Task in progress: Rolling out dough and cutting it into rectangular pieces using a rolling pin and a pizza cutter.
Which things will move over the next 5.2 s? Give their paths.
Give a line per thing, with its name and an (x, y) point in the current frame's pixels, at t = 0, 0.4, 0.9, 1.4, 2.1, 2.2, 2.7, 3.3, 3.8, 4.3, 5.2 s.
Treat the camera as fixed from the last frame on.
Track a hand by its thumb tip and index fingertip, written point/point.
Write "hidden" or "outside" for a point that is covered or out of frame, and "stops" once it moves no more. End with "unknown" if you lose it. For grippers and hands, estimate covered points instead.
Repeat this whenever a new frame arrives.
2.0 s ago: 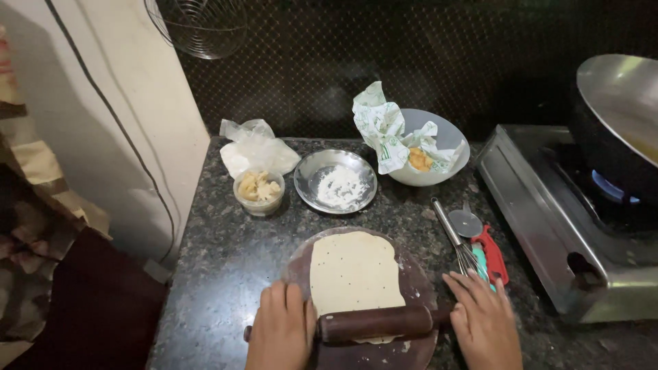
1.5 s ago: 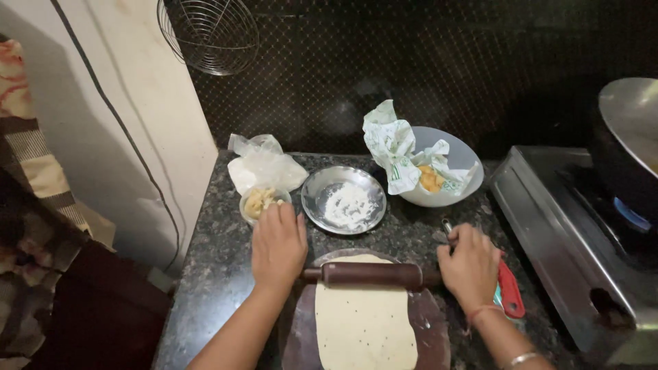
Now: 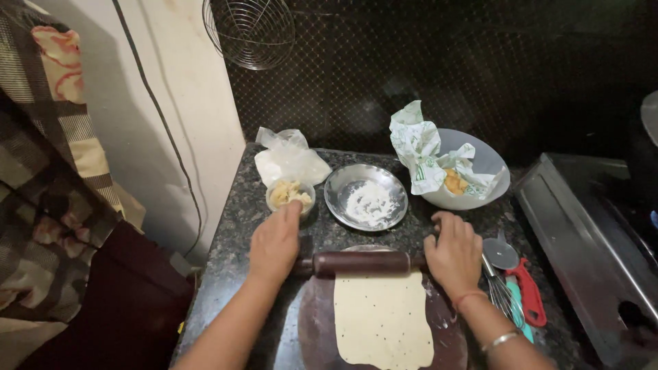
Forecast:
dark wooden rolling pin: (361, 264) (363, 278) (374, 336) (384, 359) outside outside outside (386, 335) (411, 277) (384, 308) (392, 368)
sheet of seeded dough: (380, 313) (380, 313) (380, 313) (387, 301) (387, 307) (396, 309) (374, 293) (385, 316) (385, 316) (385, 316) (376, 309)
left hand: (289, 220)/(292, 207) (304, 243)/(294, 229) (302, 321)/(286, 321) (315, 335)/(293, 359) (324, 347)/(301, 363) (330, 348)/(306, 363) (335, 344)/(311, 364) (333, 276)/(317, 285) (383, 205)/(378, 200) (338, 248)/(328, 242) (329, 320)/(302, 336)
right hand: (430, 236)/(435, 221) (430, 255)/(437, 225) (458, 332)/(464, 301) (430, 297)/(433, 274) (410, 262)/(404, 258) (426, 257)/(407, 252) (449, 302)/(421, 309) (460, 346)/(463, 335) (480, 261)/(489, 257) (452, 308)/(459, 300) (407, 295)/(409, 281)

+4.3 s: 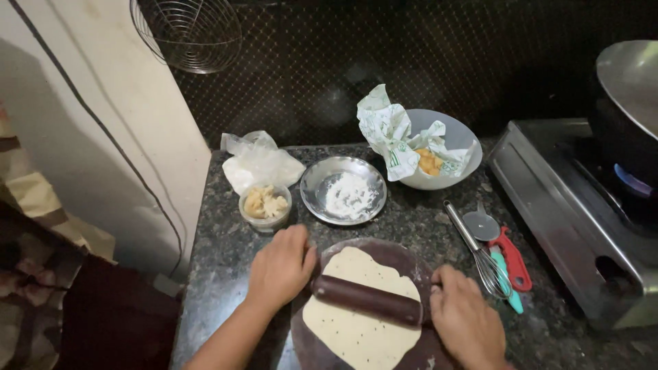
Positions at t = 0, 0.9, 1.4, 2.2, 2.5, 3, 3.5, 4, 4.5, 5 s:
dark wooden rolling pin: (367, 300) (380, 359) (387, 369) (386, 361) (390, 360) (395, 359) (384, 354) (368, 275) (363, 269) (375, 326)
sheet of seeded dough: (363, 316) (359, 303) (399, 291) (369, 283) (366, 283) (391, 245) (365, 312) stops
left hand: (313, 247)/(302, 242) (310, 322)/(286, 342) (317, 331)/(290, 356) (317, 326)/(295, 346) (321, 325)/(298, 346) (322, 326)/(300, 351) (311, 330)/(295, 353) (302, 240)/(291, 241) (303, 230)/(291, 227) (303, 320)/(291, 324)
right hand: (434, 289)/(440, 280) (389, 283)/(390, 268) (421, 234)/(402, 228) (417, 279)/(417, 260) (382, 264)/(393, 239) (388, 217)/(375, 202) (440, 317)/(426, 314) (417, 224)/(428, 224) (407, 221)/(418, 225) (434, 293)/(441, 292)

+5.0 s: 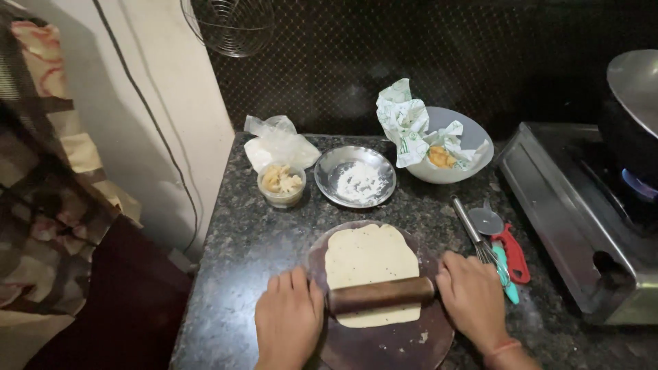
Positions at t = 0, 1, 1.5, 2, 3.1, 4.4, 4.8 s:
dark wooden rolling pin: (380, 295) (345, 233) (358, 278) (378, 250) (389, 271) (374, 290) (381, 320)
left hand: (313, 283)/(302, 286) (290, 191)/(279, 205) (296, 262)/(281, 281) (312, 219)/(303, 231) (332, 263)/(313, 256) (298, 257)/(284, 256) (311, 301)/(292, 300)
right hand: (438, 270)/(444, 271) (395, 191)/(405, 181) (420, 251)/(429, 252) (444, 216)/(447, 221) (470, 257)/(469, 260) (438, 254)/(442, 248) (456, 294)/(461, 291)

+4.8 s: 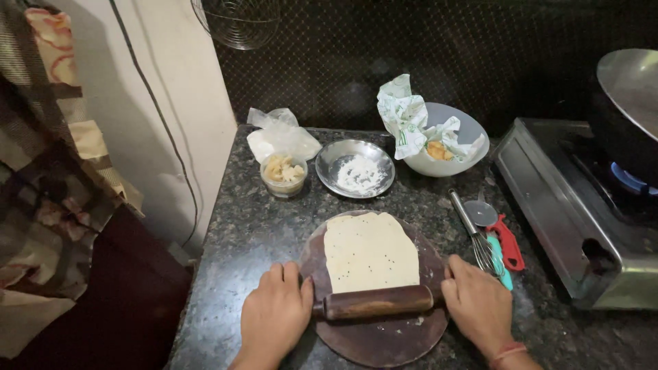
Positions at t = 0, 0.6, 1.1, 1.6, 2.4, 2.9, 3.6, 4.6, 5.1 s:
dark wooden rolling pin: (377, 302) (377, 307) (353, 245) (349, 236) (361, 290) (381, 293) (371, 230) (362, 219) (357, 223)
left hand: (311, 282)/(293, 281) (305, 290)/(289, 314) (291, 203)/(283, 218) (296, 197)/(282, 212) (298, 279)/(286, 283) (316, 286)/(304, 299) (313, 184)/(306, 196) (305, 177)/(293, 179) (308, 206)/(309, 195)
right hand: (449, 279)/(453, 276) (443, 272)/(451, 272) (409, 201)/(415, 195) (398, 196)/(405, 185) (424, 262)/(426, 237) (449, 258)/(458, 261) (428, 194)/(432, 198) (407, 187)/(410, 191) (398, 203)/(403, 205)

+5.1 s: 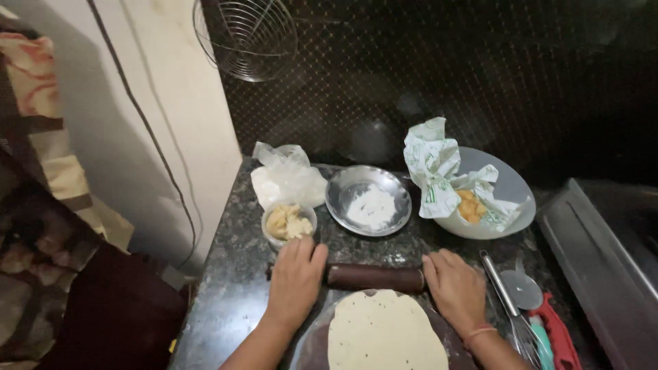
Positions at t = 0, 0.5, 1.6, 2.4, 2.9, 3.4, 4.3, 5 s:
dark wooden rolling pin: (375, 279) (372, 271) outside outside outside (409, 365) (409, 252) (381, 209)
round dark rolling board: (383, 342) (383, 342) (383, 342) (390, 360) (381, 321) (377, 321) (383, 327) (383, 327)
left hand: (319, 257)/(321, 245) (324, 262)/(304, 272) (312, 368)/(296, 350) outside (330, 337)/(300, 350) (325, 327)/(297, 345) (348, 286)/(312, 242) (376, 300)/(347, 255)
right hand: (424, 256)/(429, 256) (411, 272)/(415, 269) (475, 357)/(481, 356) outside/(489, 357) (447, 310)/(462, 306) (450, 311)/(463, 301) (442, 270)/(455, 282) (408, 228)/(421, 233)

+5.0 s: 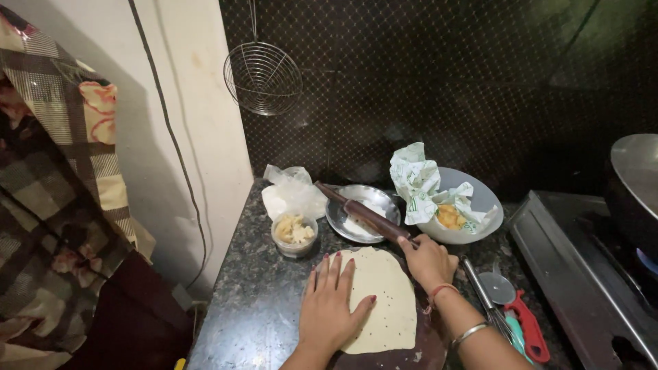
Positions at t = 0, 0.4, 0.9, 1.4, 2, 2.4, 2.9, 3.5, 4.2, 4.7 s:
red-handled pizza cutter: (515, 307) (515, 307) (509, 300) (504, 294) (483, 241) (417, 243) (404, 241) (382, 238) (387, 222) (446, 289)
left hand: (372, 296)/(347, 259) (370, 297)/(348, 260) (371, 299)/(349, 260) (371, 300)/(350, 261) (368, 289)/(341, 258) (367, 287)/(337, 255) (365, 282)/(336, 252) (354, 272)/(328, 250) (349, 270)/(320, 244) (401, 348)/(382, 275)
right hand: (400, 239)/(413, 245) (407, 256)/(419, 240) (491, 255)/(498, 249) (509, 290)/(516, 278) (477, 243)/(482, 223) (432, 250)/(417, 233) (417, 239)/(408, 233) (391, 233)/(382, 231) (392, 232)/(391, 218) (454, 289)/(453, 294)

